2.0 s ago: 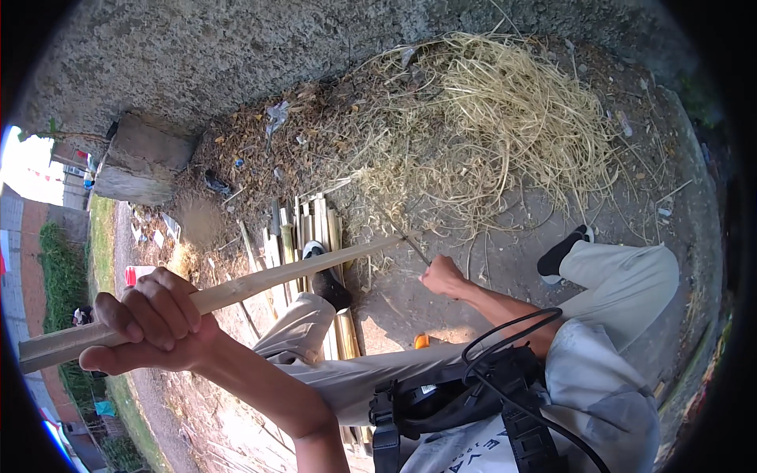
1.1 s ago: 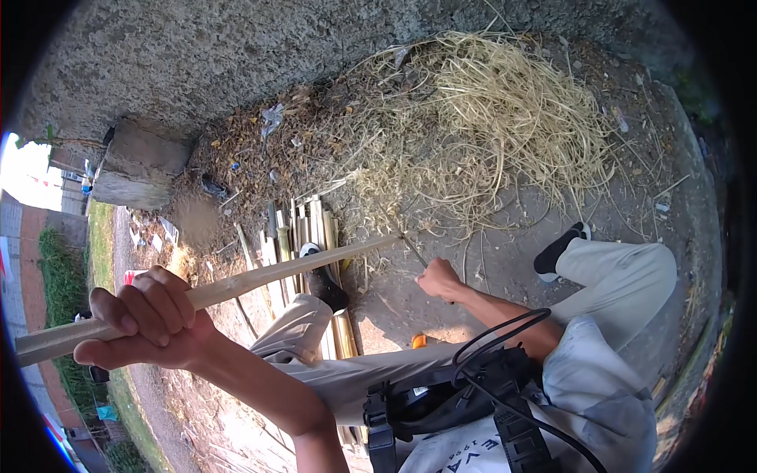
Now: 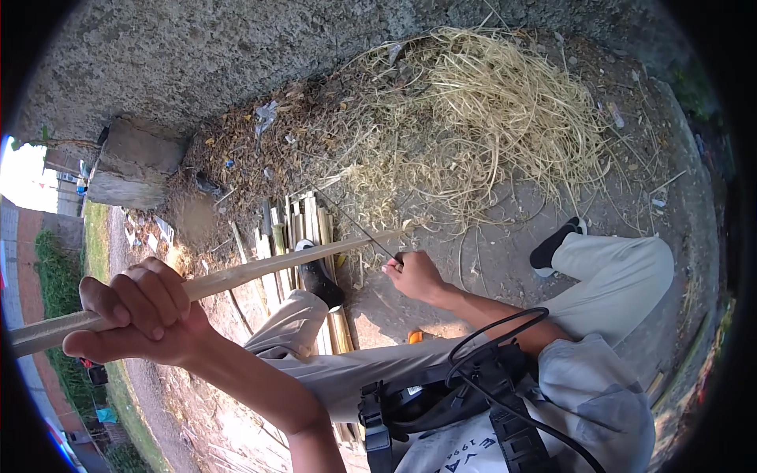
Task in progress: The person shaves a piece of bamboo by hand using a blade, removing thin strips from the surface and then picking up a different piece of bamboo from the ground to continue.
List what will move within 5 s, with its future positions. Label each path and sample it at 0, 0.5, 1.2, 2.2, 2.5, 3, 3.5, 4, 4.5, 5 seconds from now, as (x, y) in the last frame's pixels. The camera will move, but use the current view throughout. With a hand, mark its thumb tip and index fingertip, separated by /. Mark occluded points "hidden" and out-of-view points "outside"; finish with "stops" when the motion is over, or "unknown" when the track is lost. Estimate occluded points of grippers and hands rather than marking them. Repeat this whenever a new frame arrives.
long split bamboo strip: (227, 278) (228, 275) (220, 280) (207, 263) (203, 265) (201, 266) (216, 275) (225, 268) (227, 278) (223, 280)
machete with wooden handle: (364, 232) (367, 231) (427, 250) (384, 227) (435, 250) (442, 244) (440, 247) (429, 250) (435, 250) (417, 247)
left hand: (75, 350)/(120, 312) (70, 326)/(121, 309) (89, 274)/(124, 305) (91, 244)/(105, 232) (98, 240)/(118, 248) (98, 237)/(122, 264) (91, 266)/(126, 297) (91, 265)/(121, 298) (97, 272)/(123, 305) (100, 271)/(125, 301)
right hand: (398, 270)/(403, 268) (399, 268)/(404, 269) (439, 272)/(446, 274) (421, 262)/(427, 263) (449, 268)/(459, 266) (453, 262)/(463, 257) (457, 263)/(470, 266) (437, 272)/(448, 275) (445, 263)/(458, 272) (432, 268)/(445, 274)

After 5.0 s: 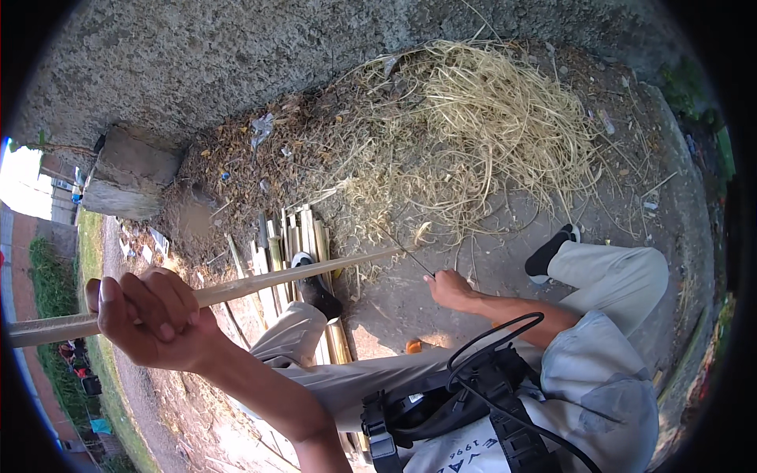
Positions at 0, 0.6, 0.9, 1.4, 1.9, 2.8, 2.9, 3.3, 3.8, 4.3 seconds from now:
long split bamboo strip: (229, 290) (228, 297) (235, 285) (209, 289) (216, 296) (243, 295) (245, 302) (242, 285) (229, 283) (275, 304)
machete with wooden handle: (413, 257) (441, 261) (442, 247) (451, 199) (449, 201) (465, 205) (458, 206) (457, 215) (406, 221) (393, 240)
left hand: (103, 278)/(129, 310) (110, 292)/(128, 319) (108, 300)/(120, 314) (110, 273)/(125, 300) (115, 289)/(129, 312) (113, 323)/(128, 332) (119, 347)/(130, 343) (104, 303)/(133, 300) (82, 314)/(132, 285) (105, 385)/(178, 334)
right hand: (429, 277)/(441, 283) (455, 276)/(468, 285) (452, 262)/(459, 273) (481, 239)/(485, 260) (484, 246)/(490, 264) (495, 244)/(496, 222) (495, 247)/(498, 230) (480, 248)/(487, 247) (438, 247)/(449, 264) (418, 259)/(427, 271)

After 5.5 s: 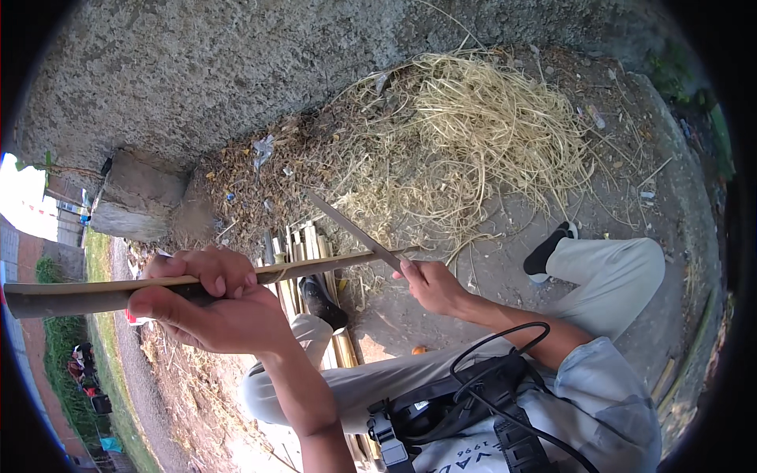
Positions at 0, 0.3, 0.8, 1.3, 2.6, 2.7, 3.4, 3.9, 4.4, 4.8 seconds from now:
long split bamboo strip: (260, 276) (263, 283) (278, 282) (259, 282) (267, 278) (269, 283) (265, 289) (263, 282) (275, 293) (276, 297)
machete with wooden handle: (363, 238) (399, 245) (379, 236) (327, 241) (326, 241) (316, 240) (353, 238) (370, 242) (360, 243) (367, 245)
left hand: (135, 314)/(176, 260) (139, 328)/(183, 267) (141, 331)/(190, 277) (136, 322)/(177, 272) (137, 335)/(181, 277) (136, 337)/(182, 278) (129, 350)/(173, 289) (140, 329)/(178, 273) (131, 361)/(176, 303) (129, 369)/(183, 319)
right hand: (406, 261)/(408, 283) (419, 266)/(423, 289) (400, 258)/(407, 281) (371, 276)/(384, 288) (375, 270)/(392, 284) (375, 271)/(391, 285) (387, 268)/(403, 283) (395, 267)/(411, 284) (394, 276)/(404, 284) (395, 274)/(407, 286)

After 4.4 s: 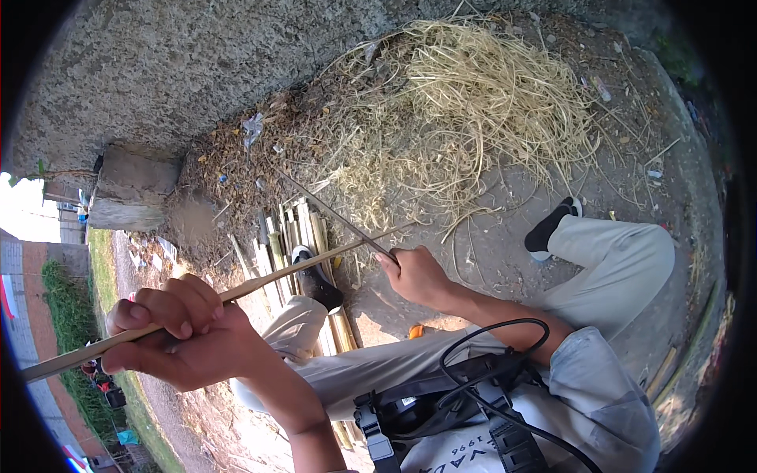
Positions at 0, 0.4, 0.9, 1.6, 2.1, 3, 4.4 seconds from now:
long split bamboo strip: (237, 292) (239, 296) (227, 297) (217, 293) (222, 282) (227, 267) (214, 274)
machete with wooden handle: (347, 223) (355, 225) (382, 224) (417, 233) (404, 224) (385, 223) (377, 227)
left hand: (111, 368)/(139, 312) (110, 376)/(146, 327) (113, 368)/(138, 318) (106, 326)/(121, 290) (100, 333)/(112, 280) (96, 308)/(108, 262) (96, 304)/(116, 277)
right hand: (383, 256)/(395, 265) (386, 255)/(399, 265) (403, 251)/(415, 260) (425, 247)/(439, 251) (412, 245)/(427, 258) (407, 243)/(420, 259) (405, 255)/(418, 263)

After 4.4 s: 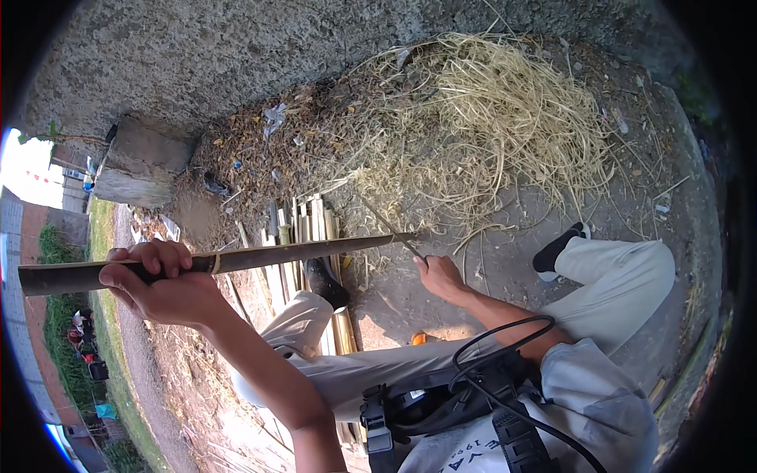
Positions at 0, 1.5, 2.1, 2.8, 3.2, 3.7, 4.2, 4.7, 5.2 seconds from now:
long split bamboo strip: (237, 260) (232, 275) (239, 280) (240, 290) (232, 293) (234, 292) (236, 290) stops
machete with wooden handle: (394, 231) (427, 252) (392, 224) (392, 225) (388, 221) (398, 206) (388, 223) (392, 220) (385, 223)
left hand: (100, 278)/(125, 252) (109, 298)/(128, 270) (118, 287)/(136, 299) (118, 304)/(145, 315) (125, 298)/(146, 307) unknown
right hand: (419, 261)/(430, 271) (437, 266)/(447, 274) (411, 252)/(424, 262) (407, 260)/(416, 269) (405, 256)/(415, 264) (410, 245)/(415, 256) (408, 255)/(417, 261) stops

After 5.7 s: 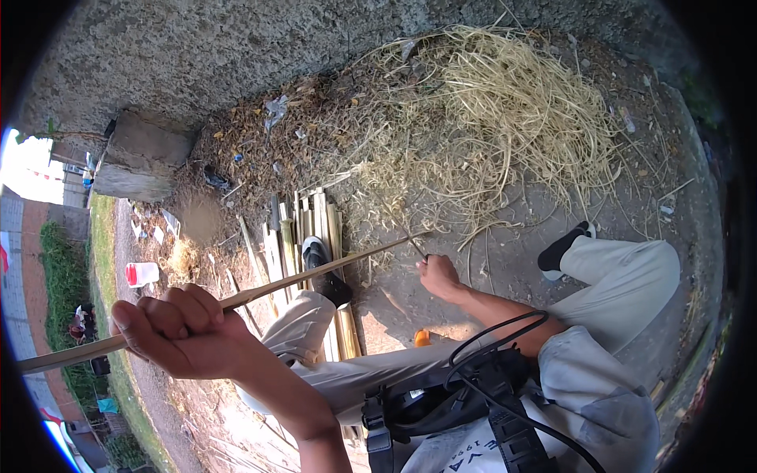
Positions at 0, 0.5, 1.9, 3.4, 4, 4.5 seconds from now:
long split bamboo strip: (241, 298) (245, 281) stops
machete with wooden handle: (410, 240) (396, 234) (402, 228) (395, 236) (410, 248) (423, 250)
left hand: (118, 310)/(157, 336) (114, 285)/(130, 295) (117, 286)/(140, 294) (120, 276)/(128, 285) (121, 272)/(134, 290) (119, 281)/(123, 276)

